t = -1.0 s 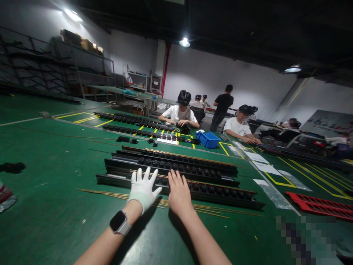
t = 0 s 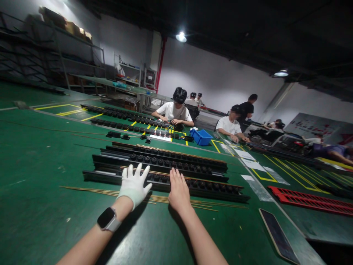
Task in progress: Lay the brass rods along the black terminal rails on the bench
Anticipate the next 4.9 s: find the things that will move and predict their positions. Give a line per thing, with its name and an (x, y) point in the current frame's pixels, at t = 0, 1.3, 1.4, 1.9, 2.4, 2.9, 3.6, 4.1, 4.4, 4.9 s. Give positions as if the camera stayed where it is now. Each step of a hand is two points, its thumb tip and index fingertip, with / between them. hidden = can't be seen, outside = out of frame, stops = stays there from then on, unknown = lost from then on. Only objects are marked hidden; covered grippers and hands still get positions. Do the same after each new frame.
thin brass rod: hidden (156, 201) (155, 201) (159, 209) (175, 201) (176, 176) (175, 175) (175, 176) (174, 176) (171, 176)
left hand: (149, 184)/(148, 167) (153, 179)/(154, 163) (155, 180)/(156, 168) (158, 208)/(161, 200) (184, 203)/(181, 208) (188, 178)/(188, 169) (193, 188)/(199, 180) (197, 189)/(200, 179) (213, 195)/(213, 179) (213, 198)/(213, 181)
right hand: (175, 190)/(171, 171) (149, 209)/(140, 205) (152, 212)/(144, 209) (199, 227)/(195, 225) (215, 214)/(209, 210) (231, 188)/(224, 185) (228, 187)/(221, 184) (229, 187)/(222, 184) (229, 187)/(222, 184) (216, 185)/(215, 175)

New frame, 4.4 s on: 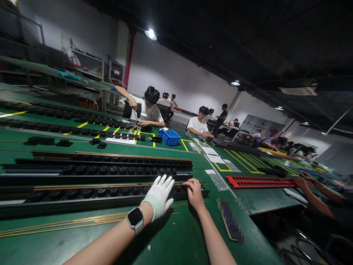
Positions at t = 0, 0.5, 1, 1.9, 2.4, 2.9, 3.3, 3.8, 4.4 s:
thin brass rod: (128, 186) (123, 187) (123, 186) (120, 187) (118, 186) (121, 186) stops
right hand: (190, 187)/(183, 185) (176, 187)/(177, 176) (184, 184)/(185, 175) unknown

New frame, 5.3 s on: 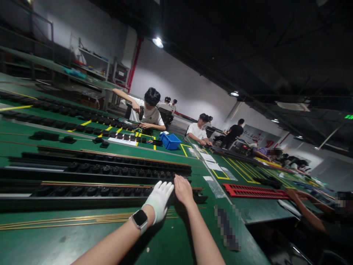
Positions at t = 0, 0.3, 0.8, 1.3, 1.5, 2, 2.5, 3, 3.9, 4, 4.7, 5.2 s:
right hand: (176, 179)/(174, 176) (175, 180)/(175, 175) (179, 178)/(180, 172) (185, 177)/(187, 171) (186, 178)/(188, 172) (193, 178)/(194, 173) (185, 181)/(185, 175) (185, 182)/(184, 176) (176, 187)/(175, 178) (176, 187)/(175, 178) (185, 184)/(183, 179) (190, 184)/(189, 179)

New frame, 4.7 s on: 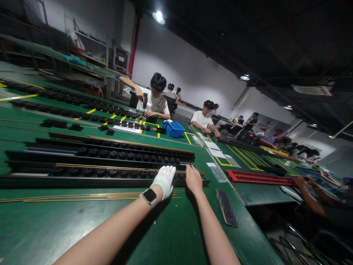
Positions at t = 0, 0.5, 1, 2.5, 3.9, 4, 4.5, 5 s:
right hand: (188, 170)/(186, 165) (193, 170)/(192, 166) (197, 170)/(195, 166) (185, 170)/(182, 166) (179, 170)/(176, 166) (178, 170)/(175, 166) (179, 169)/(177, 166) (185, 169)/(183, 166)

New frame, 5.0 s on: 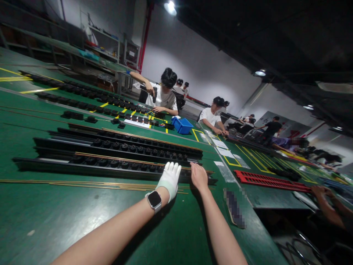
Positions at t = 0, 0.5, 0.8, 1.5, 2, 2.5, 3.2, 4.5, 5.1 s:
thin brass rod: hidden hidden hidden hidden (147, 188) (150, 191) (142, 178) (140, 164) (143, 165)
left hand: (177, 185)/(180, 167) (178, 185)/(180, 167) (177, 185)/(181, 167) (178, 185)/(180, 167) (151, 186)/(158, 181) (136, 191)/(138, 191) (130, 179)/(133, 177) (116, 166)/(121, 155) (116, 167)/(122, 155)
right hand: (193, 166)/(190, 163) (198, 167)/(195, 163) (201, 168)/(197, 164) (205, 169)/(203, 166) (178, 183)/(175, 182) (163, 190)/(162, 192) (154, 183)/(150, 181) (138, 168)/(130, 162) (152, 143)/(148, 142)

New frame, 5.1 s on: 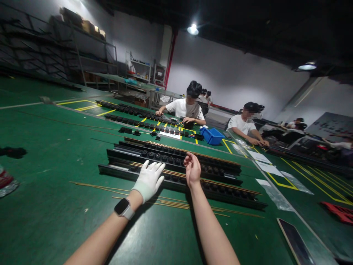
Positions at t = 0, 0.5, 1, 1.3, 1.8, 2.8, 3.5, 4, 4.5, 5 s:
left hand: (163, 176)/(166, 165) (163, 176)/(166, 166) (159, 172)/(162, 163) (141, 162)/(138, 152) (140, 162)/(139, 151) (154, 168)/(157, 162) stops
right hand: (194, 156)/(189, 154) (182, 154)/(176, 157) (166, 168)/(164, 164) (167, 167)/(164, 164) (167, 168)/(165, 164) (158, 174)/(161, 161) (163, 178)/(167, 164) (167, 179)/(172, 164) (172, 178)/(176, 164) (171, 180)/(176, 166)

